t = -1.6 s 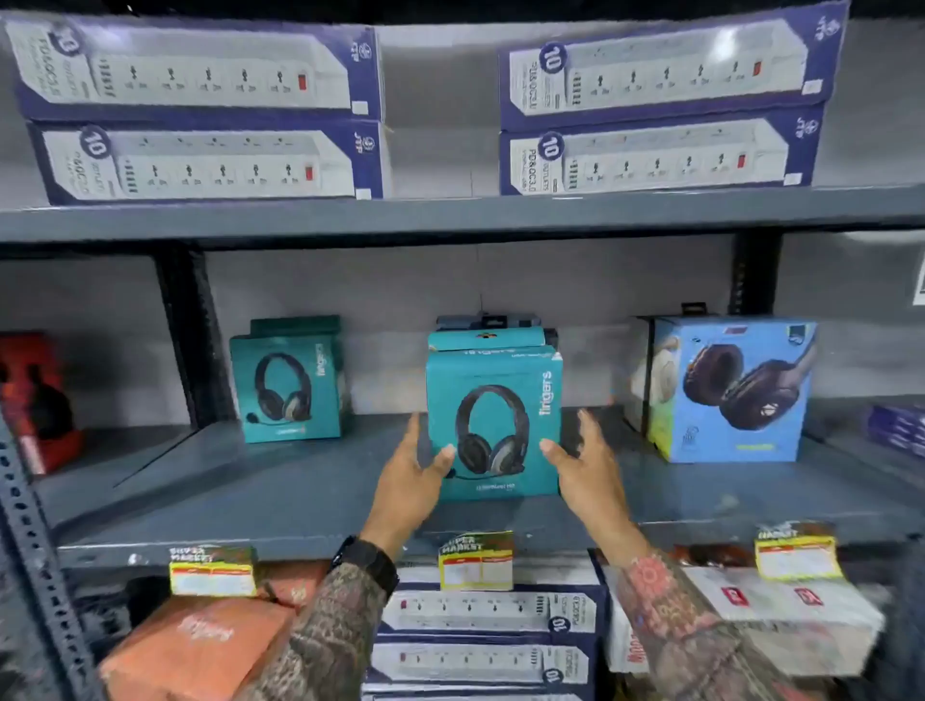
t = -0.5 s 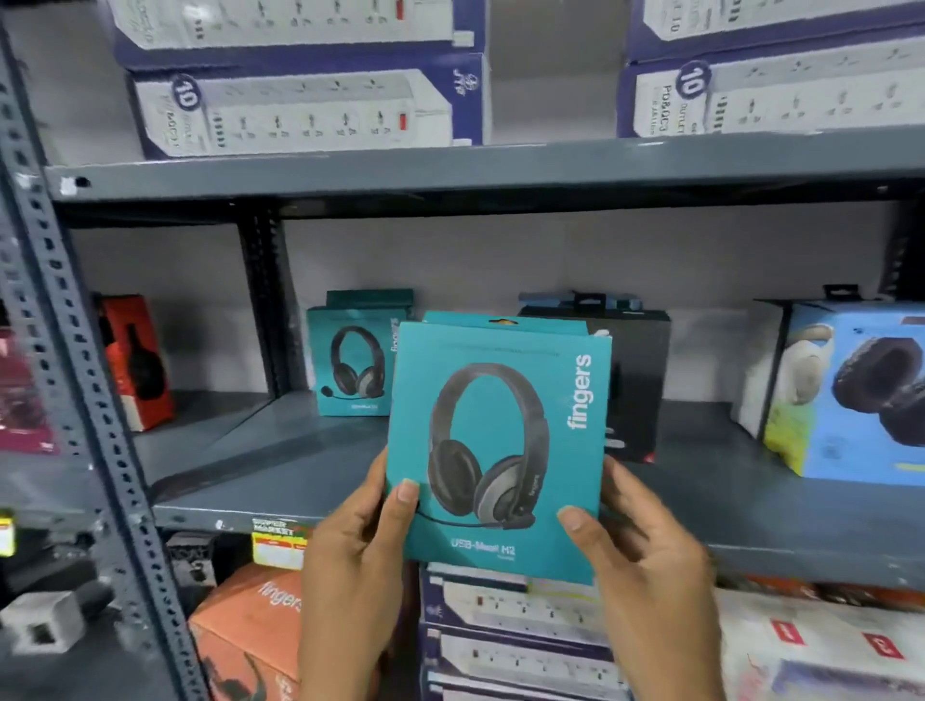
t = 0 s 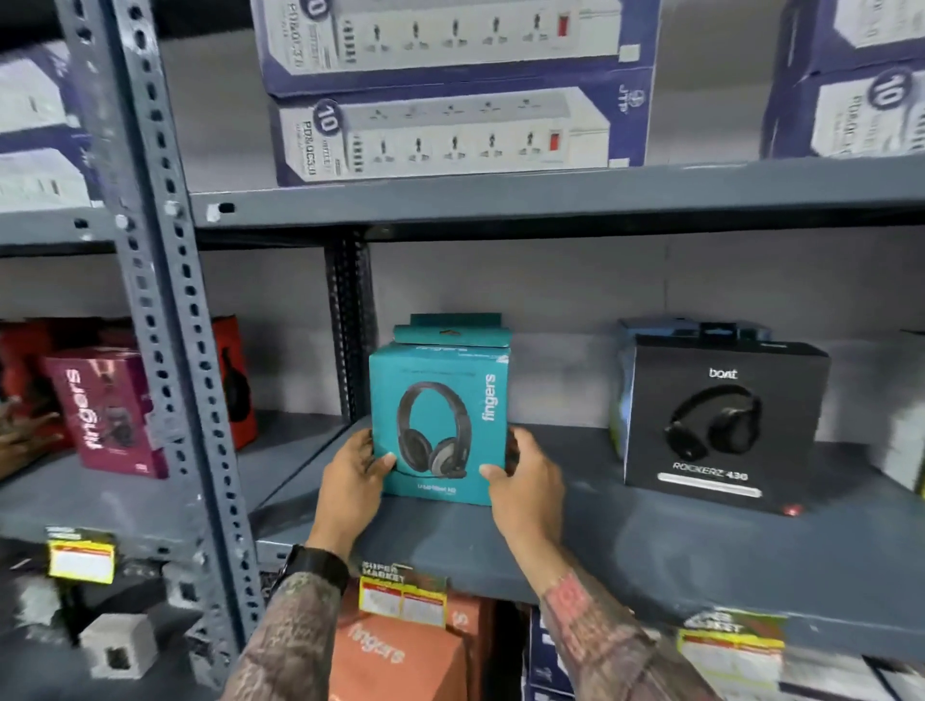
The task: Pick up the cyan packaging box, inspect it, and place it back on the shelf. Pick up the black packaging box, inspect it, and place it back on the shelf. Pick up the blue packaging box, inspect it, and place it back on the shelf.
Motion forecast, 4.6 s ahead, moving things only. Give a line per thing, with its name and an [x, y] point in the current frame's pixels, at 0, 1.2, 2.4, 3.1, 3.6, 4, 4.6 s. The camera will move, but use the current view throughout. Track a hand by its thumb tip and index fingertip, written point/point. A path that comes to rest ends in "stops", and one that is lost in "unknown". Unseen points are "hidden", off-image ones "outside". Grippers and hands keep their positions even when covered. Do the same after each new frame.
cyan Fingers headset box: [439, 419] [380, 356] stops
black boAt headphone box: [721, 422] [666, 417] [559, 463] [464, 453] stops
left hand: [387, 464]/[384, 437] [649, 456]/[638, 431] [510, 535]/[478, 491] [415, 549]/[393, 518] outside outside outside
right hand: [485, 471]/[497, 438] [778, 476]/[786, 448] [693, 535]/[698, 480] [660, 514]/[672, 472] outside outside outside

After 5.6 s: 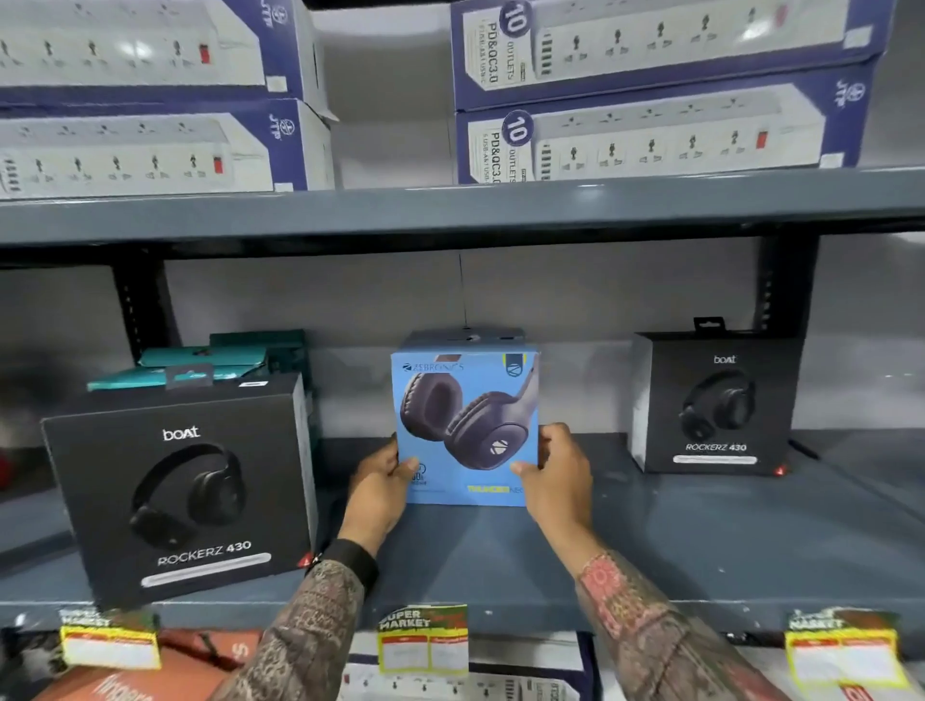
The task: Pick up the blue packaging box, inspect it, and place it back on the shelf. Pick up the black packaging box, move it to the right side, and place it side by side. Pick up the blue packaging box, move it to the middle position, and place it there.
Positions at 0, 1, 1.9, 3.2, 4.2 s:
black boAt headphone box: [185, 484] [270, 468] [702, 432] [665, 455] [768, 446]
left hand: [414, 467]/[424, 441] [144, 557]/[136, 502] [707, 488]/[688, 436] [656, 424]/[680, 436] [390, 443]/[393, 432]
right hand: [516, 471]/[530, 448] [311, 521]/[332, 459] [838, 492]/[831, 442] [855, 423]/[796, 440] [574, 490]/[565, 463]

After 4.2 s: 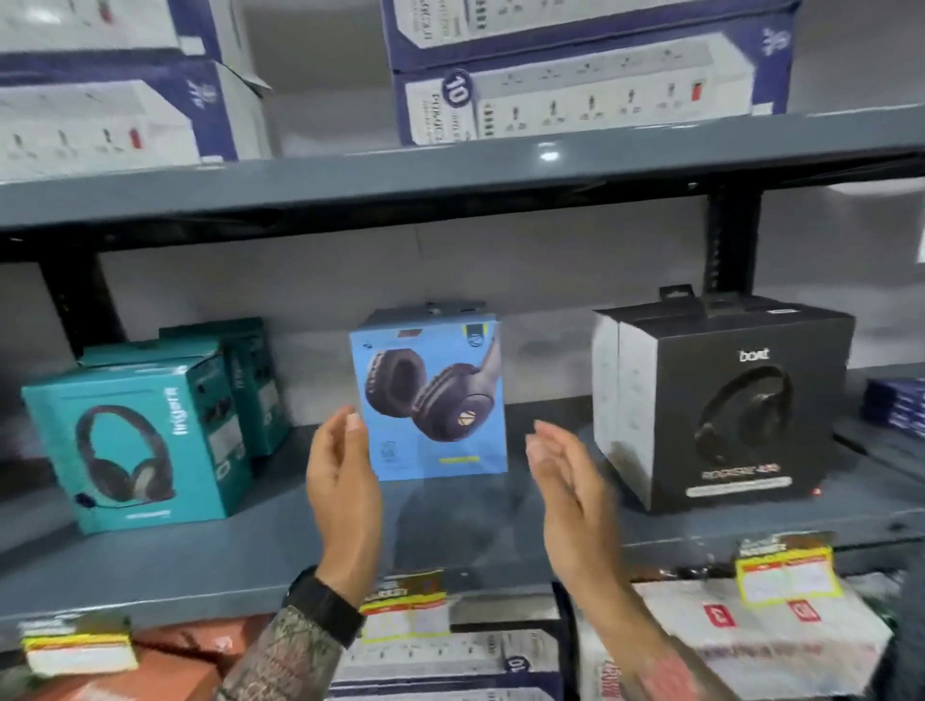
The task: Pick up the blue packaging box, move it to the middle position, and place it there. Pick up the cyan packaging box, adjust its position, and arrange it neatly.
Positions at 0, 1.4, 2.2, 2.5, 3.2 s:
cyan Fingers headset box: [133, 445] [133, 445] [133, 445] [227, 438] [241, 437]
blue Zebronics headphone box: [431, 399] [428, 443] [466, 442] stops
blue Zebronics headphone box: [429, 311] [420, 328] [362, 411] stops
cyan Fingers headset box: [249, 383] [249, 383] [249, 383] [196, 332] [214, 335]
left hand: [353, 421]/[357, 410] [312, 417]/[369, 430] outside/[48, 437] [24, 414]/[117, 418] [76, 455]/[106, 457]
right hand: [535, 448]/[527, 425] [529, 404]/[503, 448] [145, 480]/[250, 428] [212, 387]/[163, 424] [243, 431]/[224, 455]

